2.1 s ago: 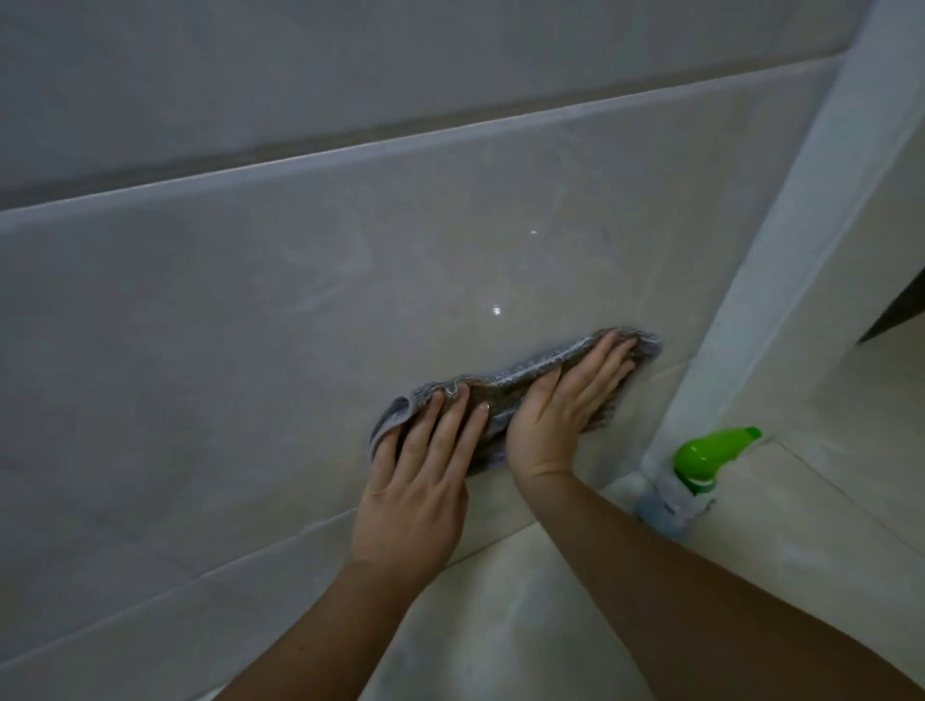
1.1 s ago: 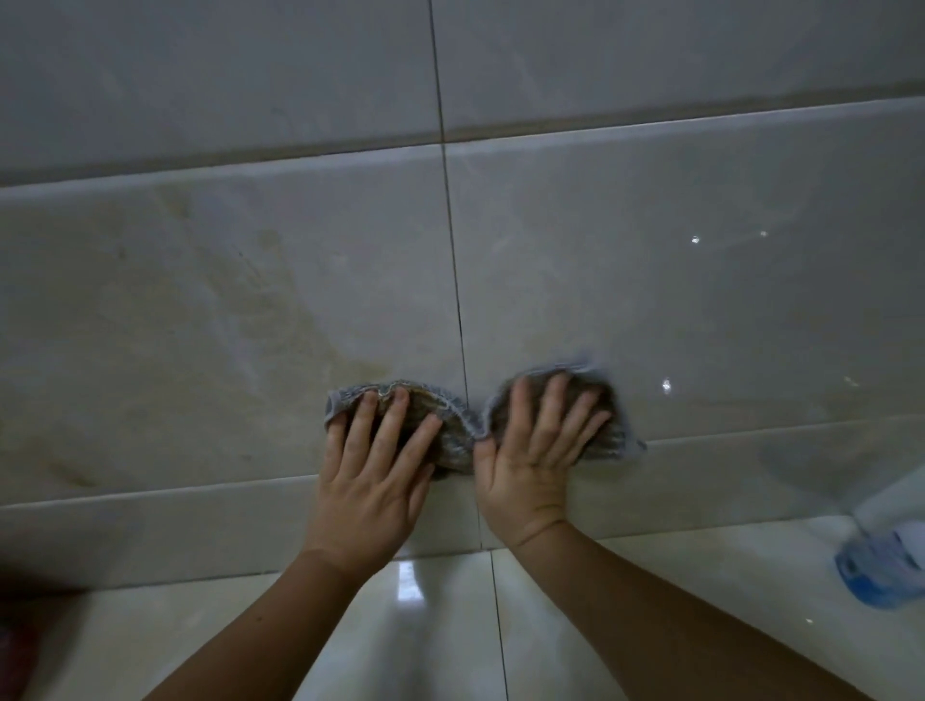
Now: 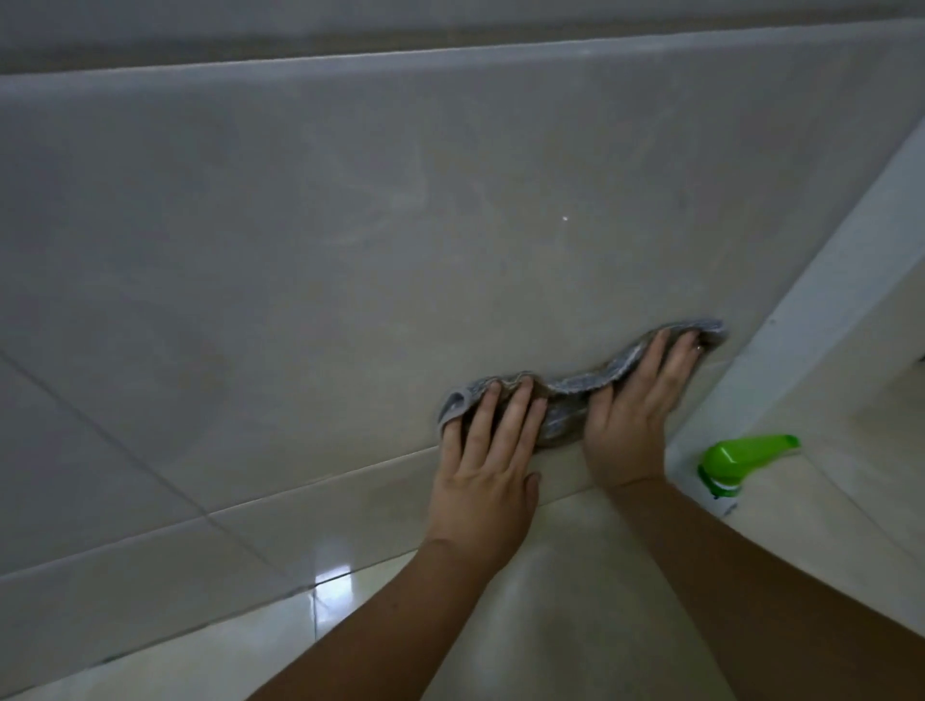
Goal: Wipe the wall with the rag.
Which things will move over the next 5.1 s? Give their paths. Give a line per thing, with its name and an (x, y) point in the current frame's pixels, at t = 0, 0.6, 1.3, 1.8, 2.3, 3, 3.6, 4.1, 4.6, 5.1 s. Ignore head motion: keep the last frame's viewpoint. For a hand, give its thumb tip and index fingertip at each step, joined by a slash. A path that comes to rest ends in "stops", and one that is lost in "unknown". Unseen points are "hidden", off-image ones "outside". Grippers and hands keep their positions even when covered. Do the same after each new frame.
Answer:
grey striped rag: (575, 395) (524, 378) outside outside outside outside outside outside outside outside
left hand: (532, 469)/(531, 393) (457, 448)/(456, 367) outside outside outside outside outside outside outside outside
right hand: (614, 370)/(664, 333) (548, 355)/(615, 322) (20, 441)/(67, 307) outside outside outside outside outside outside outside

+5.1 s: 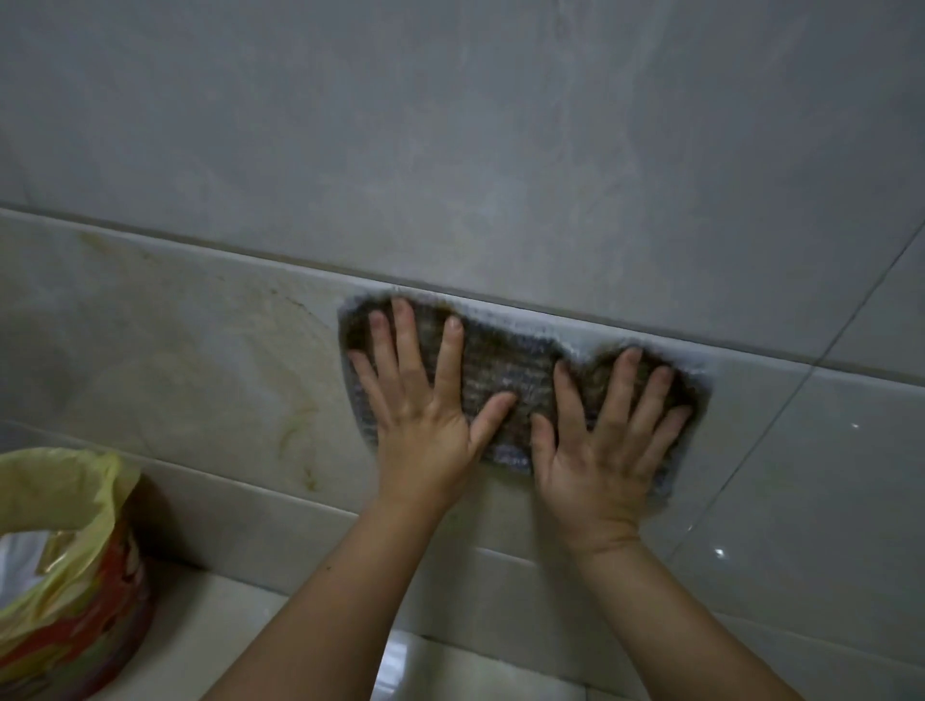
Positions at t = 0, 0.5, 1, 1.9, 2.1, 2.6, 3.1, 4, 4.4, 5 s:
grey striped rag: (520, 393) (496, 376) (592, 385) (381, 393) (342, 333) (256, 319) (204, 333) (38, 216) (101, 310) (215, 432)
left hand: (507, 388)/(449, 312) (490, 368)/(434, 300) (582, 380)/(544, 301) (365, 382)/(315, 313) (307, 315)/(252, 236) (237, 309)/(177, 233) (188, 315)/(121, 243) (19, 210)/outside (89, 303)/(11, 256) (219, 433)/(160, 384)
right hand: (541, 408)/(563, 359) (519, 401)/(547, 346) (605, 400)/(657, 349) (395, 405)/(404, 353) (352, 344)/(365, 288) (274, 331)/(275, 272) (226, 335)/(220, 280) (49, 233)/(12, 152) (118, 321)/(85, 262) (231, 448)/(219, 409)

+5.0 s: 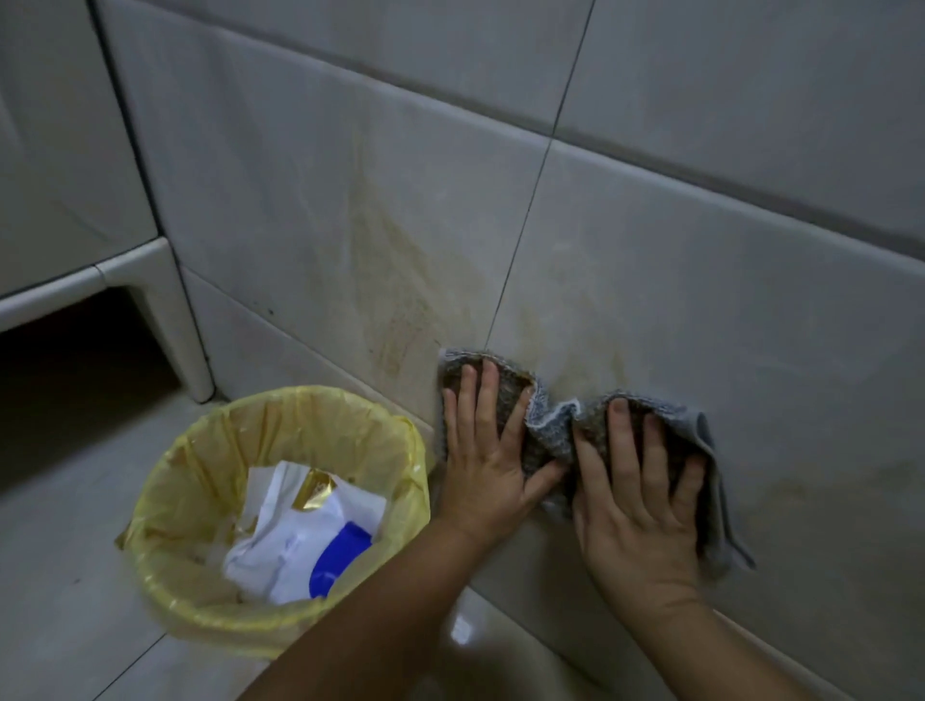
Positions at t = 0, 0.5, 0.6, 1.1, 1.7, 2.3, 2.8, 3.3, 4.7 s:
grey striped rag: (575, 451) (476, 422) (462, 404) (466, 291) (438, 176) (436, 179) (415, 366) (544, 392) (921, 541)
left hand: (561, 447)/(527, 373) (455, 427)/(438, 361) (447, 410)/(425, 342) (450, 279)/(399, 204) (413, 165)/(365, 84) (403, 174)/(345, 109) (395, 349)/(343, 302) (518, 355)/(471, 292) (873, 510)/(804, 410)
right hand: (589, 476)/(589, 424) (491, 455)/(481, 400) (478, 445)/(467, 388) (485, 335)/(483, 275) (448, 228)/(451, 139) (438, 211)/(437, 128) (432, 395)/(417, 337) (565, 407)/(576, 358) outside

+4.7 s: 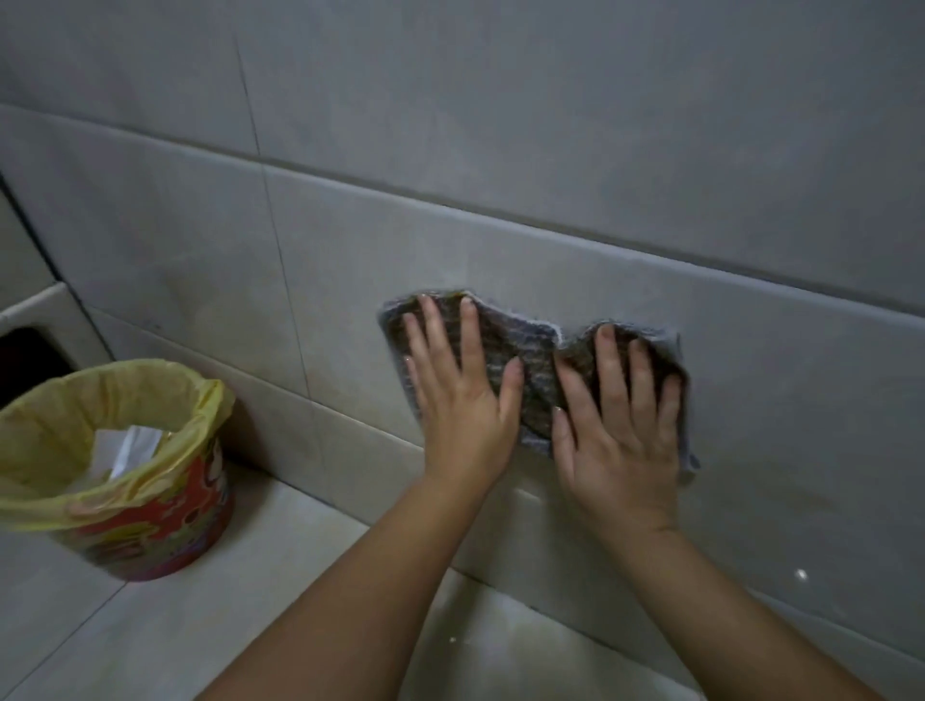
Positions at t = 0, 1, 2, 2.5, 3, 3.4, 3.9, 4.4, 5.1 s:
grey striped rag: (539, 383) (697, 454) (724, 511) (510, 452) (466, 465) (599, 519) (772, 542) (746, 502) (452, 438)
left hand: (515, 371)/(464, 314) (691, 439)/(642, 360) (674, 514)/(671, 447) (493, 457)/(467, 394) (468, 489)/(439, 421) (592, 545)/(574, 466) (746, 562)/(766, 485) (705, 524)/(727, 463) (447, 453)/(435, 394)
right hand: (567, 409)/(572, 361) (741, 448)/(785, 400) (749, 512)/(800, 479) (530, 467)/(533, 421) (512, 501)/(482, 452) (642, 549)/(621, 507) (791, 570)/(797, 531) (752, 529)/(775, 480) (469, 470)/(464, 430)

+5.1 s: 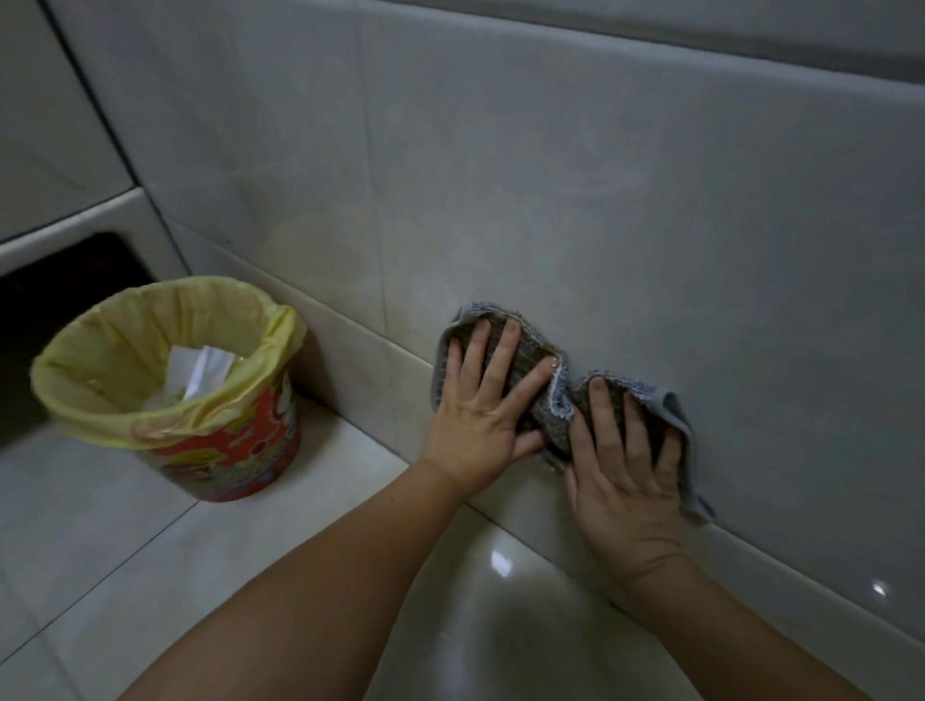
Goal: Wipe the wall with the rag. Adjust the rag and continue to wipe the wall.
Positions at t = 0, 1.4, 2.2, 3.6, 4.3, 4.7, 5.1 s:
grey striped rag: (561, 408) (618, 519) (844, 646) (621, 524) outside (683, 655) (723, 613)
left hand: (549, 424)/(547, 350) (603, 395)/(621, 407) (875, 604)/(823, 504) (539, 456)/(533, 393) (579, 451)/(603, 438) (706, 530)/(707, 524) (758, 515)/(783, 523)
right hand: (578, 450)/(580, 400) (696, 489)/(666, 444) (864, 465)/(814, 453) (774, 559)/(750, 478) (710, 647)/(820, 635) (676, 490)/(762, 512) (814, 658)/(819, 620)

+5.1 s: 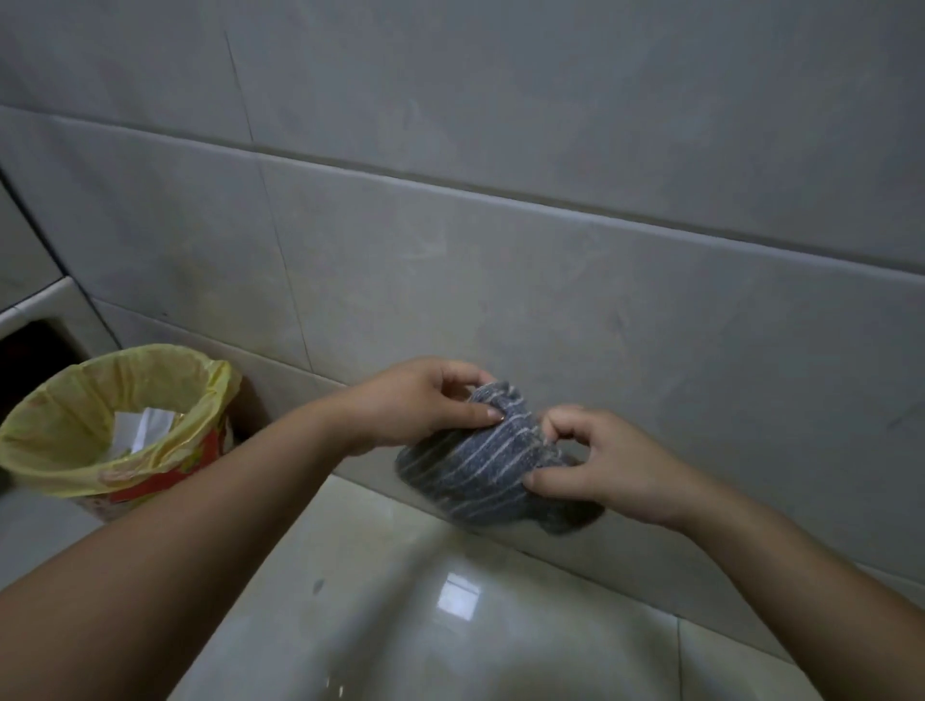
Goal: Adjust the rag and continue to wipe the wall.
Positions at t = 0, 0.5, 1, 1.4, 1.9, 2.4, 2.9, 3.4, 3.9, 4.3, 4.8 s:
grey striped rag: (491, 465) (628, 601) (676, 348) (496, 372) (377, 354) (337, 342) (327, 382) (340, 444) (348, 450) (343, 415) (361, 387)
left hand: (507, 415)/(516, 416) (672, 522)/(707, 526) (448, 360)/(473, 310) (352, 345)/(354, 300) (257, 346)/(254, 307) (228, 351)/(224, 317) (233, 386)/(226, 358) (246, 394)/(248, 362) (256, 400)/(242, 373) (257, 400)/(242, 370) (257, 413)/(244, 372)
right hand: (523, 470)/(534, 457) (627, 486)/(569, 490) (606, 332)/(637, 291) (467, 384)/(441, 354) (365, 377)/(340, 360) (326, 365)/(297, 346) (317, 406)/(300, 397) (331, 472)/(310, 447) (344, 485)/(321, 465) (333, 433)/(324, 430) (358, 419)/(336, 407)

